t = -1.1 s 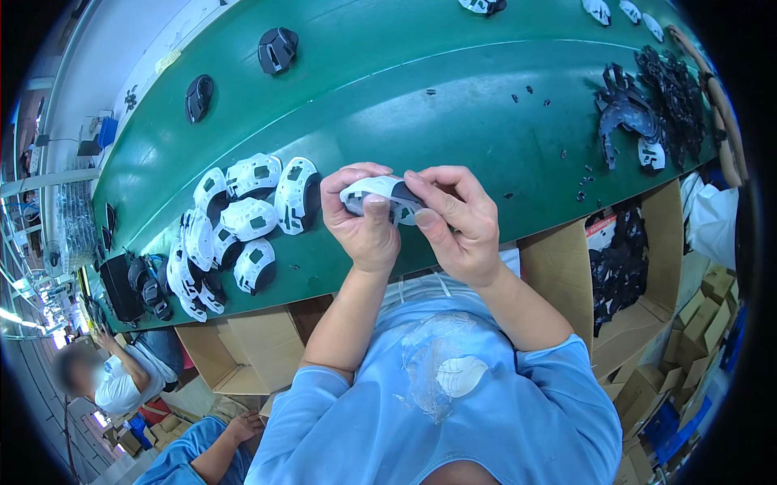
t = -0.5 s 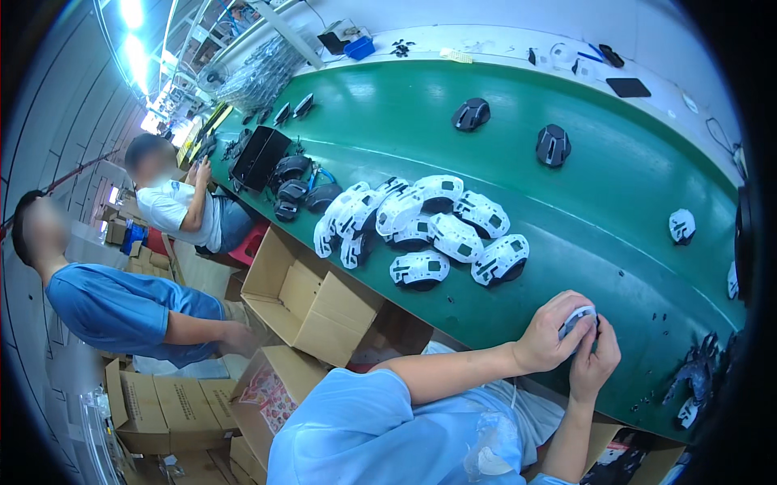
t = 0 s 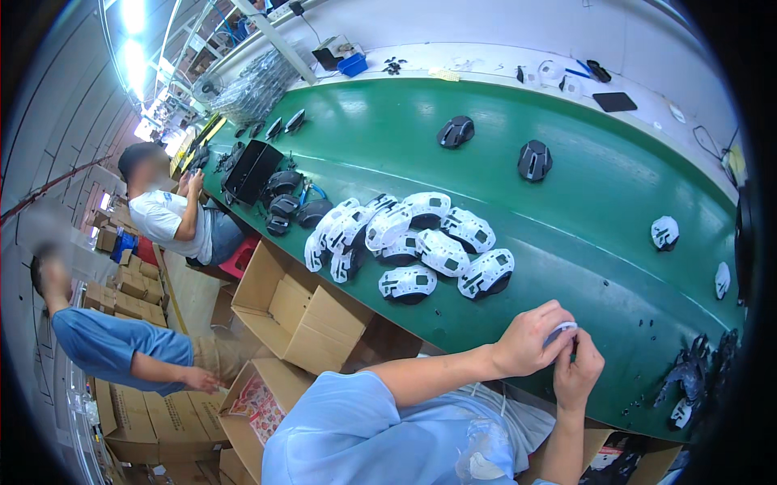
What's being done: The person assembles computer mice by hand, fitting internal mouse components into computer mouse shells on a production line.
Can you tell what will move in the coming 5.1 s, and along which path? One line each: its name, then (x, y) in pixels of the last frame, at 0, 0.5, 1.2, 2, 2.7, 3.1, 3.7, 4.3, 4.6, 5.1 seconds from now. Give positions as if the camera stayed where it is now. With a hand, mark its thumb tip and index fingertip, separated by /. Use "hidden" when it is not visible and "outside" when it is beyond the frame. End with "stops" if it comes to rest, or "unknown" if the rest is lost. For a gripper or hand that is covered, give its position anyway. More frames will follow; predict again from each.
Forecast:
white mouse body with black sides: (560, 332) (542, 293) (592, 300) (594, 299) (594, 299) (594, 299) (594, 299) (594, 299) (594, 299) (595, 310)
black mouse top cover: hidden hidden hidden (620, 373) (607, 347) (594, 365) (579, 363) (579, 386) (631, 367) (614, 341)
left hand: (569, 332)/(571, 322) (545, 270)/(554, 265) (590, 311)/(610, 294) (607, 379)/(602, 370) (605, 341)/(596, 350) (598, 353)/(587, 365) (583, 344)/(573, 356) (600, 365)/(597, 380) (595, 338)/(617, 307) (596, 338)/(594, 300)
right hand: (569, 339)/(571, 332) (562, 315)/(572, 297) (643, 371)/(664, 363) (626, 378)/(634, 367) (623, 350)/(615, 342) (608, 353)/(603, 342) (597, 350)/(595, 338) (559, 401)/(590, 364) (627, 379)/(648, 352) (629, 349)/(626, 317)

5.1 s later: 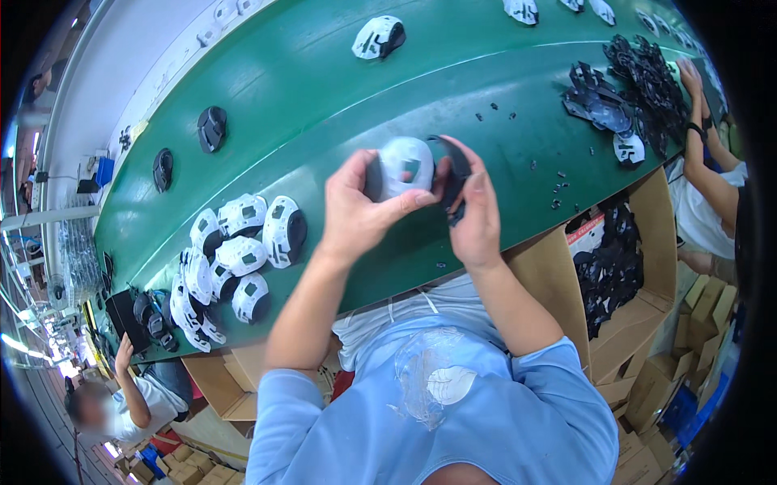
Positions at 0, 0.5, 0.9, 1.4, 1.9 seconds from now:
white mouse body with black sides: (402, 170) (359, 195) (336, 207) (365, 205) (349, 258)
black mouse top cover: (453, 177) (379, 194) (349, 204) (372, 208) (362, 256)
left hand: (426, 196)/(394, 161) (367, 234)/(339, 155) (368, 203)/(348, 152) (347, 214)/(374, 161) (375, 296)/(353, 219)
right hand: (478, 171)/(448, 140) (390, 220)/(392, 171) (392, 228)/(382, 178) (410, 243)/(399, 199) (368, 280)/(363, 223)

